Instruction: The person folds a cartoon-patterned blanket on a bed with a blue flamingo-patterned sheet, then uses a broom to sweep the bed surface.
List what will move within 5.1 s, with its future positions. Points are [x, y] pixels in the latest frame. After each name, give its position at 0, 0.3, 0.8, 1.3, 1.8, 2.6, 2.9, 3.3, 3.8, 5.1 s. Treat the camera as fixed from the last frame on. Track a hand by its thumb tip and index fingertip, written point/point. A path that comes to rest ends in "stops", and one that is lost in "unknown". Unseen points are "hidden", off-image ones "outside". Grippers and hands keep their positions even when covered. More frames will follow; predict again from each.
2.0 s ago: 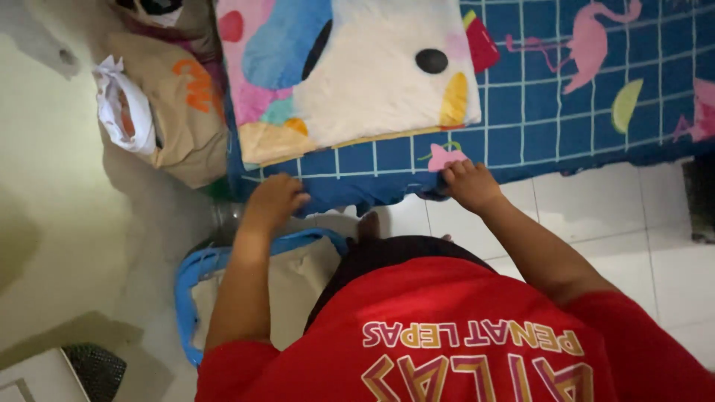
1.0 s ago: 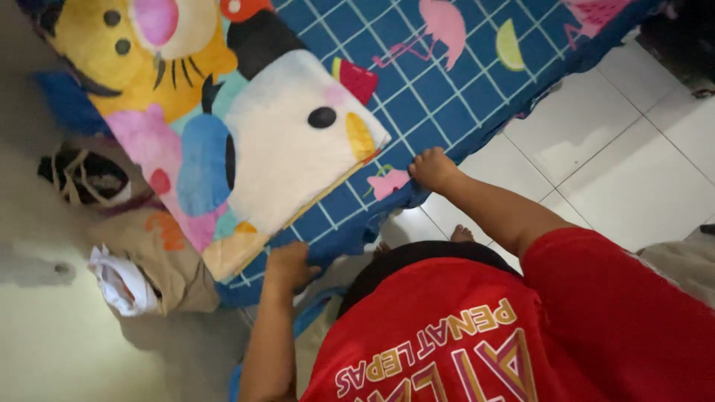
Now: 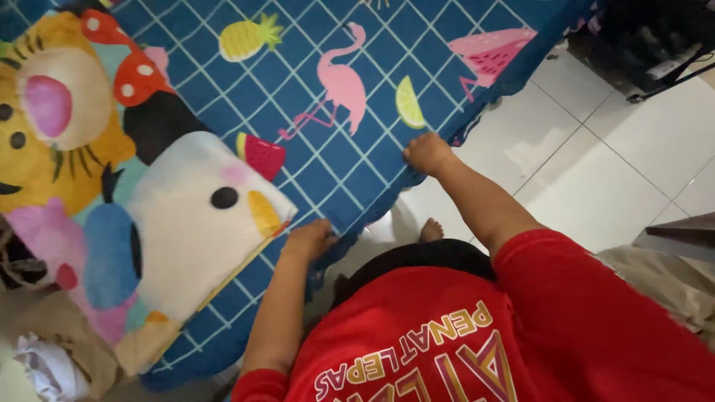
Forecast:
left hand: [332, 241]/[328, 231] [346, 238]/[330, 228] [357, 229]/[345, 220] [370, 201]/[353, 197] [403, 116]/[395, 95] [441, 64]/[430, 59] [471, 37]/[456, 19] [504, 15]/[488, 1] [489, 6]/[474, 11] outside
right hand: [410, 154]/[413, 156] [410, 156]/[424, 159] [454, 104]/[454, 109] [475, 92]/[470, 93] [501, 74]/[501, 79] [570, 11]/[566, 24] outside outside outside outside

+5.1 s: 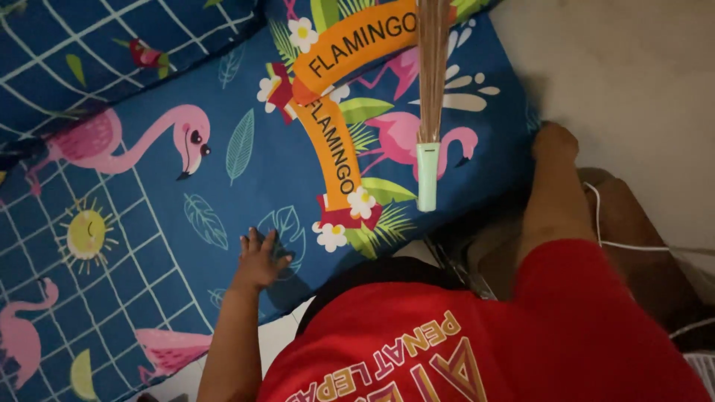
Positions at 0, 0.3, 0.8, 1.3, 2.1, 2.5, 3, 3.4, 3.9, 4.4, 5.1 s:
stick broom with mint green handle: [431, 95] [431, 95] [431, 95] [431, 95] [431, 95] [431, 58] [263, 163] [217, 169] [165, 218] [165, 262] [174, 247]
left hand: [291, 258]/[273, 229] [289, 259]/[273, 229] [289, 252]/[272, 227] [288, 254]/[271, 228] [290, 278]/[280, 245] [248, 305]/[227, 281] [248, 341]/[226, 330] [231, 366]/[218, 358] [176, 375]/[165, 366] [167, 363]/[154, 348] [180, 356]/[164, 346]
right hand: [553, 132]/[546, 142] [536, 137]/[542, 134] [530, 132]/[535, 129] [533, 110]/[534, 116] [483, 99]/[490, 96] [393, 144]/[411, 111] [304, 204]/[298, 190] [267, 223]/[258, 207] [210, 263]/[198, 249] [206, 279]/[190, 269] [169, 193]/[137, 171]

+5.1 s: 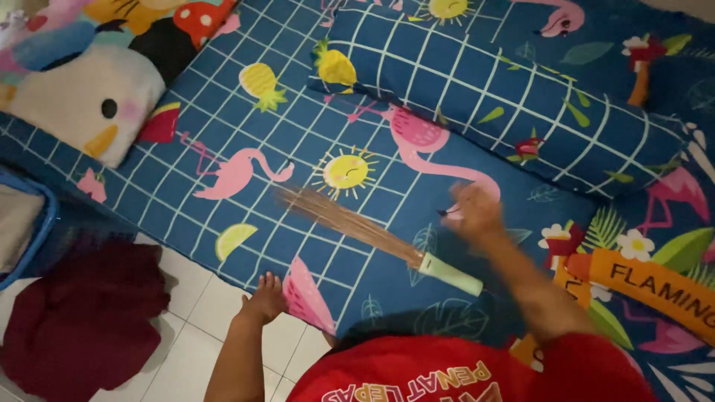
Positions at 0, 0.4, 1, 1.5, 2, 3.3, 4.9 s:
stick broom with mint green handle: [380, 238] [380, 238] [380, 238] [380, 238] [392, 241] [350, 216] [353, 185]
blue grid-patterned bolster pillow: [497, 103] [497, 101] [445, 108] [298, 176] [322, 169] [319, 180] [300, 221]
left hand: [286, 301]/[279, 278] [282, 297]/[273, 275] [267, 287]/[229, 267] [146, 387]/[132, 374] [219, 363]/[198, 345] [192, 324]/[174, 314] unknown
right hand: [445, 221]/[451, 192] [506, 150]/[537, 112] [498, 161]/[523, 146] [429, 160]/[426, 140] [416, 287]/[406, 252] [400, 289]/[399, 266] [389, 261]/[388, 230]

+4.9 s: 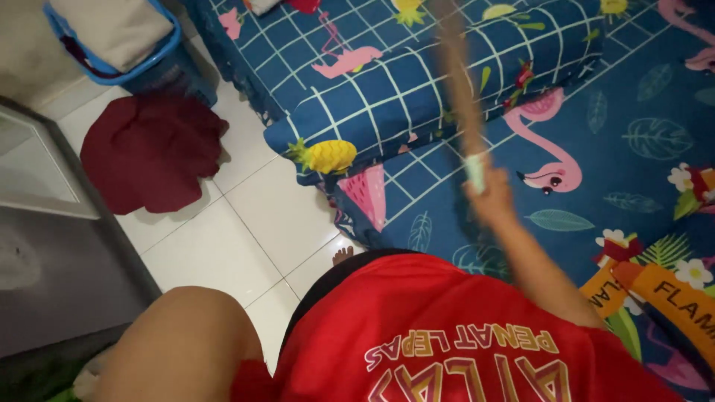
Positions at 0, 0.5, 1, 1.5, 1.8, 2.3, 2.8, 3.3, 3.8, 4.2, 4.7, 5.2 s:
stick broom with mint green handle: [466, 112] [431, 129] [551, 95] [491, 123] [435, 149] [535, 93] [513, 62] [575, 89] [493, 115] [414, 142] [555, 95] [502, 59]
blue grid-patterned bolster pillow: [441, 89] [441, 89] [441, 89] [441, 89] [441, 89] [448, 84] [432, 98] [459, 123] [442, 104] [442, 104] [438, 106] [439, 99]
right hand: [470, 187]/[483, 160] [450, 207]/[455, 183] [509, 161]/[535, 136] [483, 194]/[494, 175] [460, 216]/[464, 193] [501, 171]/[522, 153] [482, 161]/[508, 141] [542, 168]/[563, 146] [494, 189]/[508, 166] [441, 212]/[444, 193] [519, 153]/[542, 136] [495, 141]/[511, 107]

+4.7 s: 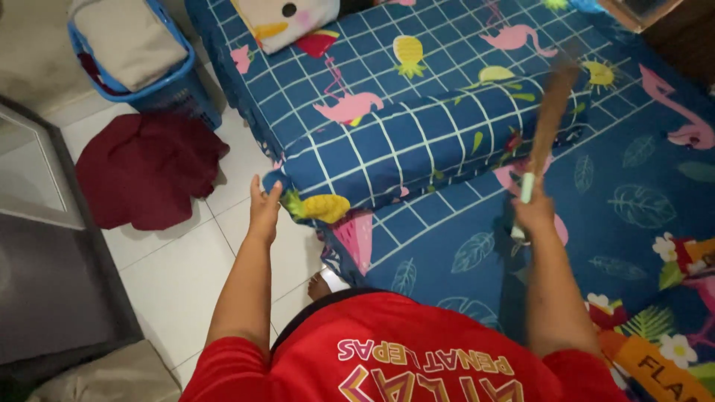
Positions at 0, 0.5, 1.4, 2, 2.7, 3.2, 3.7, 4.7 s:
stick broom with mint green handle: [542, 145] [492, 111] [564, 121] [529, 110] [481, 140] [361, 166] [439, 141] [445, 110]
blue grid-patterned bolster pillow: [430, 145] [432, 139] [432, 149] [435, 145] [432, 140] [436, 137] [435, 143] [443, 157]
left hand: [279, 181]/[257, 175] [268, 193]/[263, 177] [295, 176]/[296, 161] [296, 182]/[289, 162] [293, 185]/[275, 164] [292, 190]/[284, 175] [285, 177]/[275, 159] [325, 179]/[319, 169]
right hand: [507, 197]/[530, 183] [483, 184]/[500, 153] [532, 171]/[561, 148] [502, 173]/[525, 148] [478, 211]/[498, 199] [408, 243]/[416, 225] [457, 211]/[472, 198] [458, 198]/[477, 170]

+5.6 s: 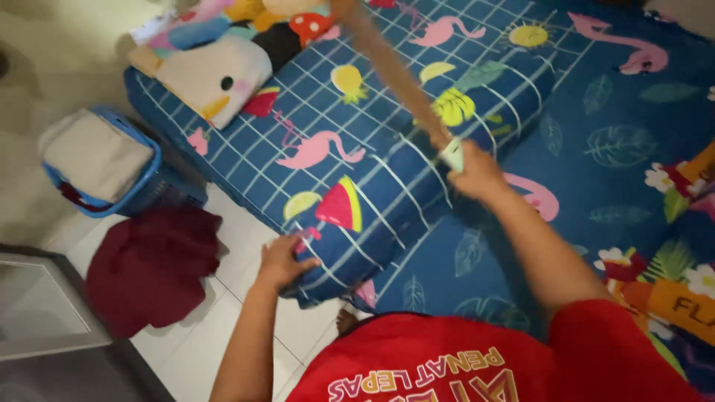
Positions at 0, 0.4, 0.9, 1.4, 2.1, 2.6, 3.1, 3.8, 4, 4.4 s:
stick broom with mint green handle: [408, 89] [467, 75] [558, 86] [534, 66] [429, 152] [437, 156] [348, 213] [322, 135] [329, 145] [354, 170]
blue grid-patterned bolster pillow: [425, 179] [437, 197] [450, 212] [386, 132] [376, 157] [370, 162] [370, 167] [375, 161] [371, 159] [364, 166]
left hand: [321, 261]/[302, 232] [332, 290]/[317, 259] [324, 286]/[312, 261] [258, 257]/[256, 254] [250, 250]/[253, 252] [261, 278]/[232, 262] [262, 286]/[261, 275] [257, 294]/[259, 283] [261, 301]/[262, 286] [273, 326]/[270, 302]
right hand: [448, 177]/[458, 154] [455, 137]/[489, 128] [501, 159]/[523, 161] [499, 114]/[515, 105] [424, 216]/[442, 201] [428, 221]/[451, 189] [397, 284]/[398, 259] [360, 220]/[374, 175] [351, 216]/[367, 176] [405, 239]/[403, 196]

